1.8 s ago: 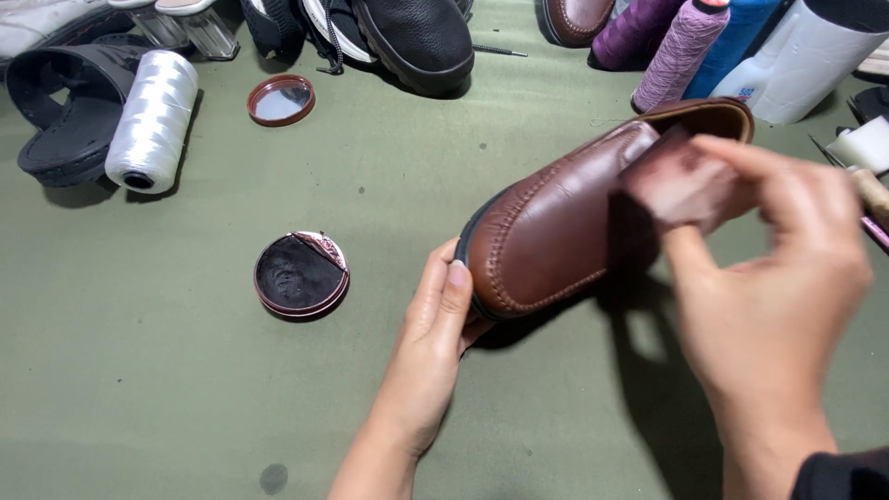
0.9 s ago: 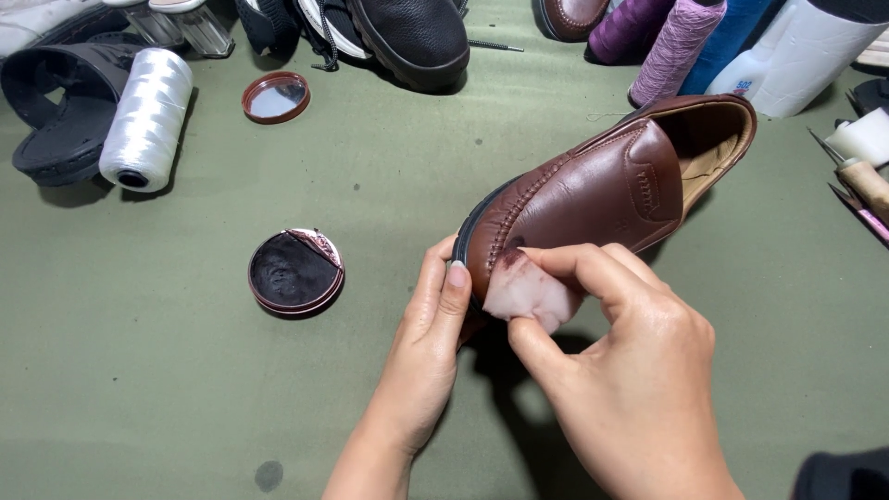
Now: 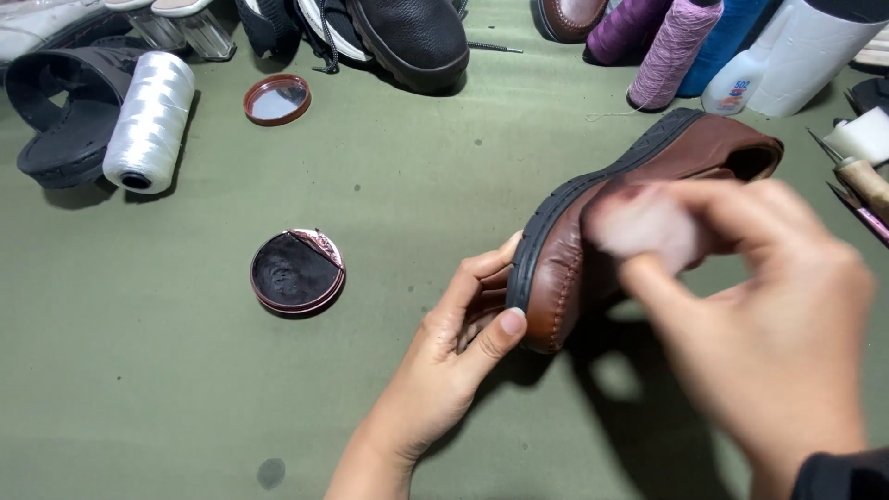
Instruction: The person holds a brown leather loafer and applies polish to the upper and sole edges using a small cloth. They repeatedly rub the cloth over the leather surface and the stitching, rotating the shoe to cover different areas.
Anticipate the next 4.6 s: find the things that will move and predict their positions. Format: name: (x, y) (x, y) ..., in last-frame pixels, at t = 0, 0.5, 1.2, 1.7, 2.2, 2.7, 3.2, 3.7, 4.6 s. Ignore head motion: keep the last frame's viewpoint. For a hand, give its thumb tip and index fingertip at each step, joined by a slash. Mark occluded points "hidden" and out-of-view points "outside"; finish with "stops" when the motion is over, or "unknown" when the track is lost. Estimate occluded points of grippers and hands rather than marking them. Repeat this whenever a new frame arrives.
brown leather loafer: (618, 206) (631, 221) (639, 208) (648, 232) (615, 248) (641, 191) (603, 190) (583, 193) (543, 178)
polish-stained white sponge: (642, 226) (628, 232) (631, 239) (743, 129) (660, 191) (515, 272) (467, 289) (474, 300) (625, 225)
left hand: (520, 314)/(523, 242) (550, 344)/(553, 263) (533, 327)/(537, 250) (539, 332)/(544, 254) (538, 328)/(542, 251) (477, 281)/(497, 233) (451, 272)/(495, 264) (452, 258)/(487, 218) (428, 257)/(463, 226)
right hand: (647, 259)/(642, 200) (626, 255)/(615, 212) (637, 271)/(630, 236) (726, 151)/(728, 131) (660, 212)/(649, 167) (523, 297)/(497, 246) (477, 300)/(455, 274) (495, 346)/(467, 330) (645, 253)/(631, 198)

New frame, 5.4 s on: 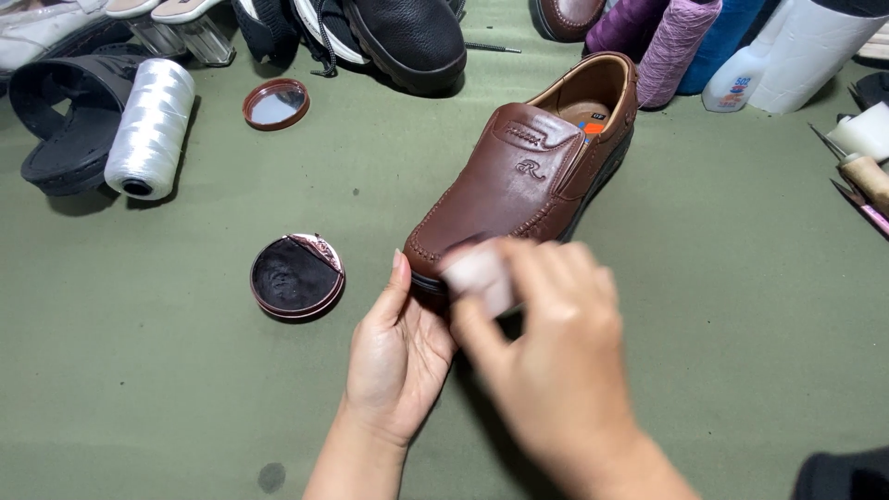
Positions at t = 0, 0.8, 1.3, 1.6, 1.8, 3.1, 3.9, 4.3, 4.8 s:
brown leather loafer: (525, 169) (543, 184) (544, 187) (541, 183) (545, 190) (549, 186) (553, 190) (549, 204) (551, 208)
polish-stained white sponge: (478, 274) (628, 211) (598, 225) (531, 261) (617, 223) (501, 286) (513, 279) (614, 229) (661, 219)
left hand: (404, 257)/(442, 229) (410, 254)/(460, 233) (411, 255)/(432, 222) (406, 251)/(437, 218) (409, 254)/(431, 222) (409, 255)/(430, 219) (416, 259)/(415, 222) (417, 264)/(415, 237) (457, 310)/(411, 234)
right hand: (469, 299)/(484, 263) (618, 223)/(635, 188) (593, 247)/(605, 223) (529, 285)/(552, 252) (613, 244)/(638, 219) (493, 311)/(510, 277) (503, 301)/(525, 269) (600, 253)/(635, 205) (646, 244)/(670, 206)

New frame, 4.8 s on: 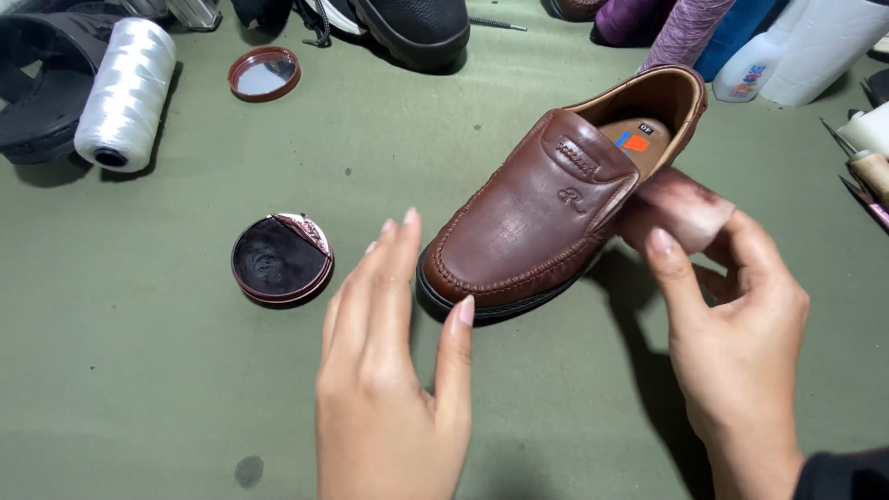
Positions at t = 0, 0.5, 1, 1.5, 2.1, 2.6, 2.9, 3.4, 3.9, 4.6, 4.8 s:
brown leather loafer: (558, 197) (558, 197) (558, 197) (558, 197) (558, 197) (559, 199) (571, 190) (597, 199) stops
polish-stained white sponge: (676, 211) (678, 210) (678, 210) (678, 210) (678, 210) (696, 213) (643, 236) (584, 290) (609, 247) (583, 264) (611, 259)
left hand: (458, 303)/(410, 220) (661, 298)/(659, 188) (854, 339)/outside (332, 313)/(152, 193) (294, 251)/(114, 162) (455, 277)/(477, 286) (471, 261)/(476, 233) (489, 285)/(485, 242) (487, 283)/(474, 253) (490, 288)/(467, 219) (494, 288)/(472, 221)
right hand: (658, 237)/(684, 198) (871, 260)/(868, 146) outside/(788, 186) (853, 249)/(863, 205) (639, 256)/(704, 212) (660, 249)/(714, 189) (624, 276)/(653, 201) (551, 310)/(548, 252) (572, 268)/(619, 206) (546, 277)/(601, 223) (574, 268)/(619, 228)

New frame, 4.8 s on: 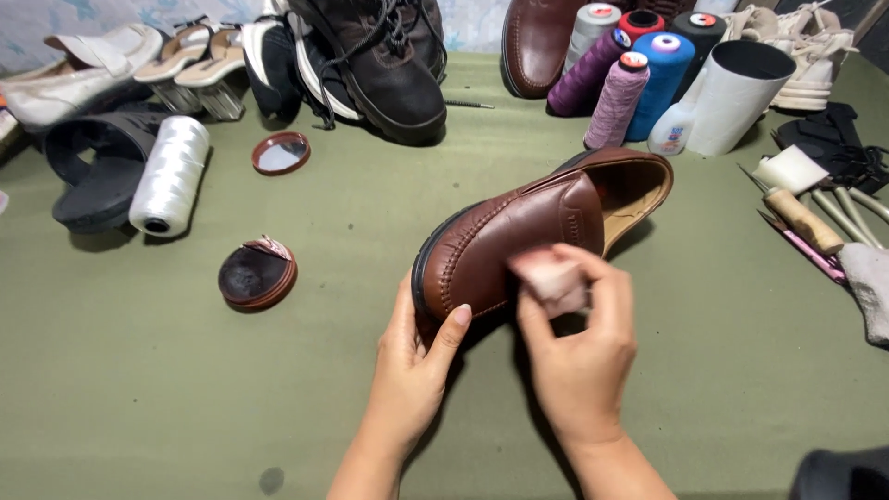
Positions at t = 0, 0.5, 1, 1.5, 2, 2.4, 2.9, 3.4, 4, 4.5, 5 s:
polish-stained white sponge: (549, 278) (500, 298) (547, 277) (524, 293) (504, 298) (531, 293) (520, 250) (485, 274) (488, 314) (495, 311) (532, 279)
left hand: (465, 307)/(448, 257) (428, 295)/(442, 253) (425, 300)/(414, 269) (424, 299)/(432, 258) (422, 292)/(439, 254) (423, 295)/(423, 262) (428, 294)/(440, 257) (423, 296)/(428, 260) (423, 295)/(430, 258) (424, 295)/(433, 259) (402, 292)/(448, 263)
right hand: (529, 289)/(558, 255) (483, 309)/(507, 271) (538, 300)/(559, 257) (512, 313)/(526, 270) (494, 310)/(507, 276) (523, 312)/(532, 277) (502, 265)/(526, 226) (482, 296)/(492, 256) (492, 344)/(490, 304) (494, 338)/(493, 300) (515, 304)/(533, 260)

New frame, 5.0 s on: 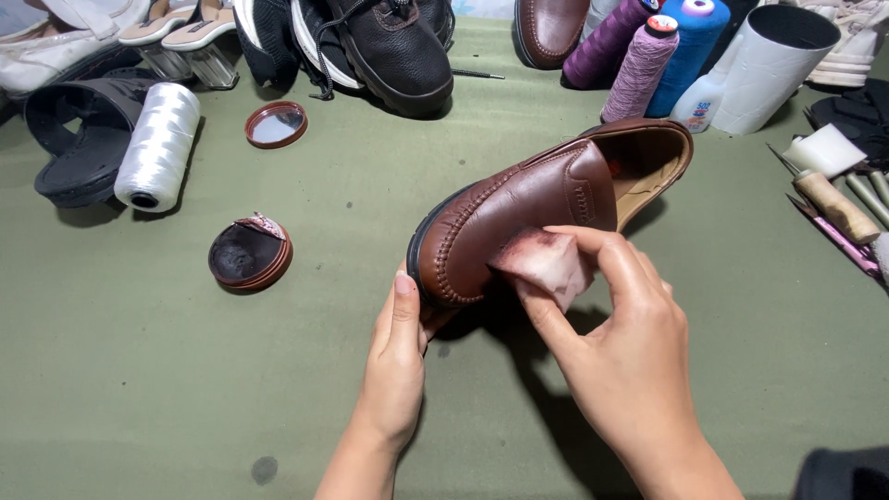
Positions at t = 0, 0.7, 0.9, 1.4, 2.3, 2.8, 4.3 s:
brown leather loafer: (545, 211) (557, 219) (555, 211) (555, 213) (520, 202) (525, 202) (543, 208)
polish-stained white sponge: (543, 265) (529, 311) (543, 251) (569, 258) (555, 217) (486, 272) (496, 286)
left hand: (402, 277)/(452, 246) (410, 278)/(448, 238) (409, 277)/(449, 238) (411, 277)/(446, 238) (431, 271)/(443, 241) (426, 273)/(438, 244) (407, 269)/(445, 238)
right hand: (524, 292)/(545, 245) (521, 336)/(513, 307) (525, 268)/(557, 227) (551, 259)/(574, 234) (534, 224)/(546, 181) (483, 287)/(467, 271) (485, 299)/(474, 279)

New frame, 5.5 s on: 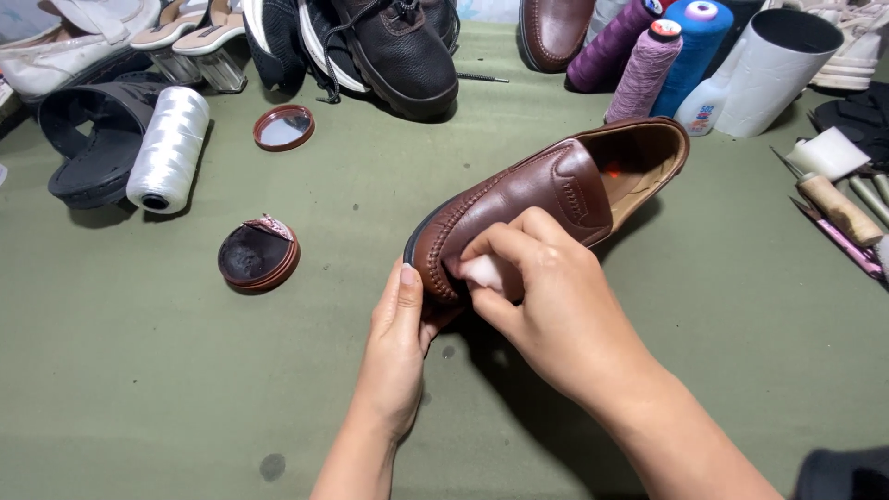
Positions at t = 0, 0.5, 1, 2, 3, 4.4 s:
polish-stained white sponge: (485, 272) (470, 234) (482, 230) (514, 197) (583, 246) (555, 254)
right hand: (476, 288)/(465, 272) (460, 236)/(450, 223) (476, 235)/(474, 229) (511, 198)/(513, 195) (570, 254)/(571, 229) (545, 262)/(535, 240)

